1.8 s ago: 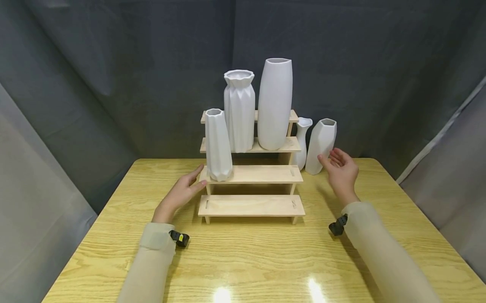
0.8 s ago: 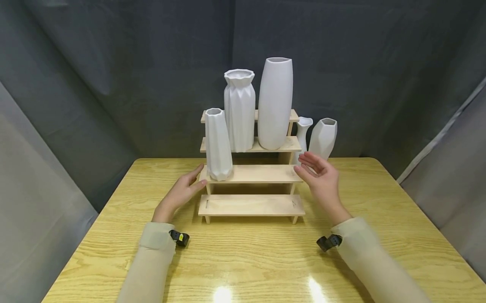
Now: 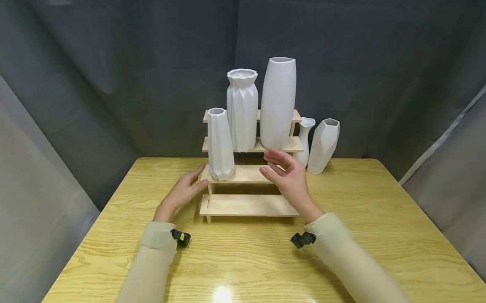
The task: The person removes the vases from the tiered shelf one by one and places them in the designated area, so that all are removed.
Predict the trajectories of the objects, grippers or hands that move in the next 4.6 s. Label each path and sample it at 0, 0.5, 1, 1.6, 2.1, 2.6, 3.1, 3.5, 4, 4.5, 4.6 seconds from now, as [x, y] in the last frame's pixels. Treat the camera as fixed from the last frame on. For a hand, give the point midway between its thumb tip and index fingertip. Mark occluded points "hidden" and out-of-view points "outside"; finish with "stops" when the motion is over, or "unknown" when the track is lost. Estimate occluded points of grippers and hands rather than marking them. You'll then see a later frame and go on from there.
slim ribbed white vase: [220, 145] [220, 145] [220, 145] [220, 145] [220, 144] [225, 146] [234, 149] [243, 151] [254, 152] [264, 154] [265, 154]
right hand: [271, 160] [253, 158] [241, 152] [232, 147] [227, 145] [230, 148] [240, 151] [248, 152] [260, 153] [269, 156] [271, 156]

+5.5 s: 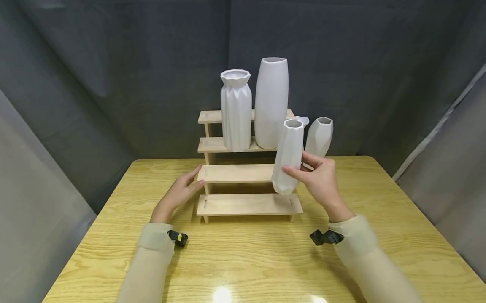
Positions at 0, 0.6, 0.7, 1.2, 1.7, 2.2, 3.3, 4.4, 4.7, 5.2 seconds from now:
slim ribbed white vase: [289, 157] [313, 159] [317, 159] [325, 158] [319, 159] [312, 158] [305, 155] stops
right hand: [294, 158] [317, 160] [321, 160] [330, 157] [324, 158] [318, 157] [309, 155] [307, 157] [307, 158] [310, 154]

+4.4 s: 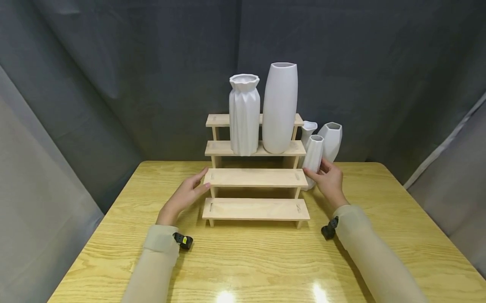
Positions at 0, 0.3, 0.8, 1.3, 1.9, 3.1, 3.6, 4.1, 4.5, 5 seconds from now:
right hand: [315, 162] [315, 163] [318, 158] [324, 158] [333, 160] [321, 164] [308, 155] [301, 142] [299, 133] [295, 119]

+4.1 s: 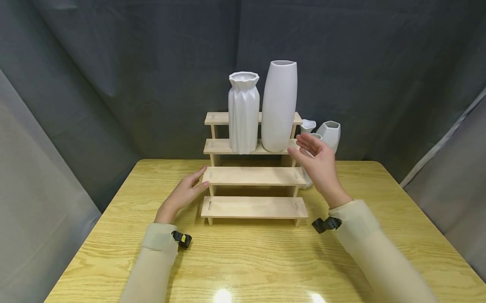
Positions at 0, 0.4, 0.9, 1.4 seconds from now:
right hand: [300, 141] [298, 132] [294, 118] [287, 112]

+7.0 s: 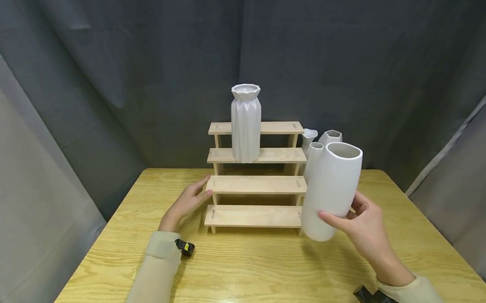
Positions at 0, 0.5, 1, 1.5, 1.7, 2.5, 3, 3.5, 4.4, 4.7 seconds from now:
tall smooth white vase: [332, 191] [345, 191] [348, 185] [347, 181] [345, 179] [342, 175] [339, 175] stops
right hand: [332, 197] [345, 197] [348, 190] [346, 185] [344, 183] [342, 178] stops

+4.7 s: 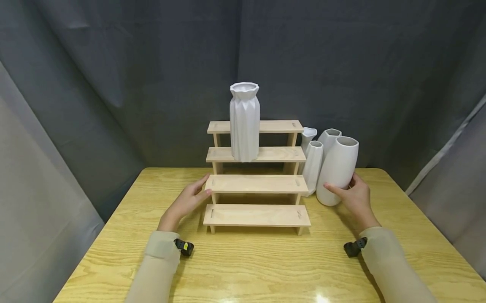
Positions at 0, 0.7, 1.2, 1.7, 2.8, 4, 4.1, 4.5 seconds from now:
right hand: [339, 176] [339, 174] [345, 174] [349, 178] [342, 186] [301, 175] [297, 174] [288, 165]

